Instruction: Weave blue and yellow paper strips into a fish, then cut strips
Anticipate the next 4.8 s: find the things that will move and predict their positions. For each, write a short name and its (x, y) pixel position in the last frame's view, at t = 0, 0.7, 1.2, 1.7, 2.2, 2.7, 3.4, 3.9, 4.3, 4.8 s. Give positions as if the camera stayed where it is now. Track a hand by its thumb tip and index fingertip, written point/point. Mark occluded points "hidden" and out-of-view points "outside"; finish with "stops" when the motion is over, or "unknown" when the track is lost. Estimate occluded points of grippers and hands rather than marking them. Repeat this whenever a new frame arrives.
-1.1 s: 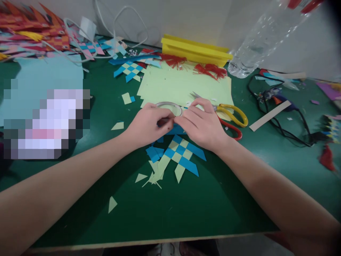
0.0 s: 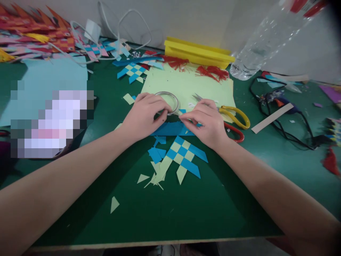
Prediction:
left hand: (166, 111)/(171, 113) (167, 113)/(172, 115) (165, 111)/(171, 113) (172, 150)/(173, 151) (175, 152)/(173, 148) (175, 150)/(172, 149) (175, 150)/(170, 151) (175, 151)/(171, 150) (174, 151)/(176, 142) (174, 151)/(175, 143)
right hand: (184, 117)/(181, 121) (186, 117)/(185, 122) (185, 118)/(182, 119) (182, 137)/(181, 138) (182, 136)/(182, 140) (183, 137)/(180, 140) (188, 143)/(179, 142) (184, 138)/(179, 143) (187, 134)/(182, 137) (183, 136)/(199, 148)

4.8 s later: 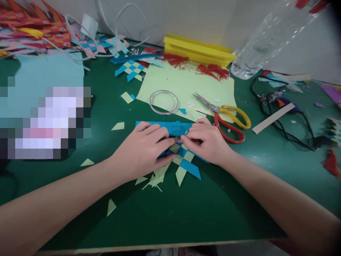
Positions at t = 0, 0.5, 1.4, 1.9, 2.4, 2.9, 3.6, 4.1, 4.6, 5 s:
left hand: (173, 151)/(174, 143) (177, 159)/(180, 151) (177, 159)/(179, 154) stops
right hand: (183, 136)/(199, 149) (181, 138)/(178, 139) (179, 140)/(178, 144) stops

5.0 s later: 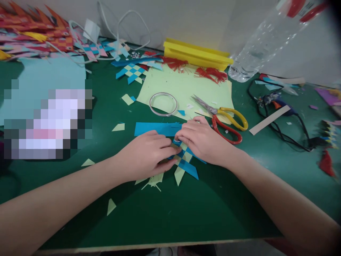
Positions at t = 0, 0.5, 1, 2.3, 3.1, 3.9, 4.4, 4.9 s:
left hand: (176, 158)/(178, 154) (176, 158)/(176, 154) (175, 156)/(179, 152) (156, 91)/(165, 87) (166, 81)/(165, 84) (179, 111)/(177, 115) (177, 139)/(175, 141) (175, 138)/(176, 142)
right hand: (181, 137)/(179, 144) (178, 136)/(179, 141) (191, 120)/(191, 125) (199, 121)/(194, 129) (199, 121)/(194, 129) (199, 122)/(194, 129) (186, 145)/(187, 148) (182, 150)/(186, 152)

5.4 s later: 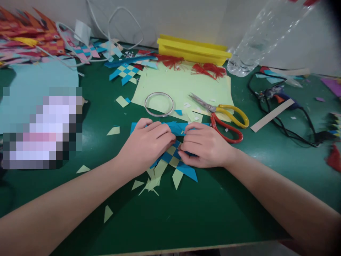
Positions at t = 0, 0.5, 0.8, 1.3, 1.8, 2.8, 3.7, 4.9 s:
left hand: (172, 138)/(172, 142) (172, 139)/(172, 143) (171, 139)/(172, 143) (172, 140)/(170, 143) (176, 150)/(166, 153) (177, 155)/(166, 160) (177, 155)/(166, 158) (166, 138)/(157, 146)
right hand: (178, 150)/(186, 154) (178, 150)/(186, 152) (178, 150)/(185, 152) (178, 149)/(184, 152) (180, 146)/(185, 151) (175, 141)/(176, 145) (176, 143)/(176, 146) (182, 156)/(195, 161)

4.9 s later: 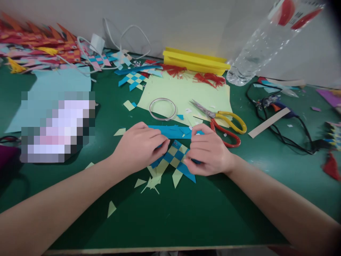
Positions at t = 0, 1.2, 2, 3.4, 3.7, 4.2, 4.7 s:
woven blue and yellow paper fish: (176, 155) (174, 156) (167, 123) (131, 96) stops
left hand: (168, 140)/(159, 147) (173, 145)/(183, 134) (153, 115)/(160, 120) (167, 136)/(170, 133) (169, 139)/(171, 135) (170, 138)/(170, 136) (167, 132)/(168, 136)
right hand: (183, 157)/(195, 163) (175, 165)/(187, 167) (191, 144)/(200, 157) (184, 139)/(185, 142) (180, 138)/(178, 135) (185, 134)/(180, 138) (187, 131)/(182, 128)

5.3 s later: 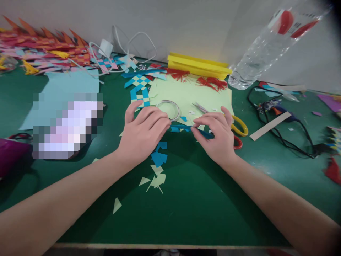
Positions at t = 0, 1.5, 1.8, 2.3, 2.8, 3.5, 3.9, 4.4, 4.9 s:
long blue paper strip: (180, 126) (192, 97) (176, 94) (171, 114) (164, 114) (168, 106) (149, 129) (139, 121) (143, 127)
left hand: (168, 125)/(171, 127) (176, 140)/(187, 119) (173, 134)/(174, 106) (170, 125)/(167, 97) (169, 125)/(163, 95) (167, 123)/(144, 86) (173, 128)/(179, 131) (162, 116)/(168, 115) (177, 144)/(177, 115)
right hand: (196, 127)/(194, 125) (188, 145)/(180, 145) (186, 145)/(180, 143) (185, 147)/(179, 147) (194, 140)/(181, 138) (186, 140)/(183, 133) (189, 137)/(182, 134) (194, 137)/(188, 128) (188, 142)/(185, 136)

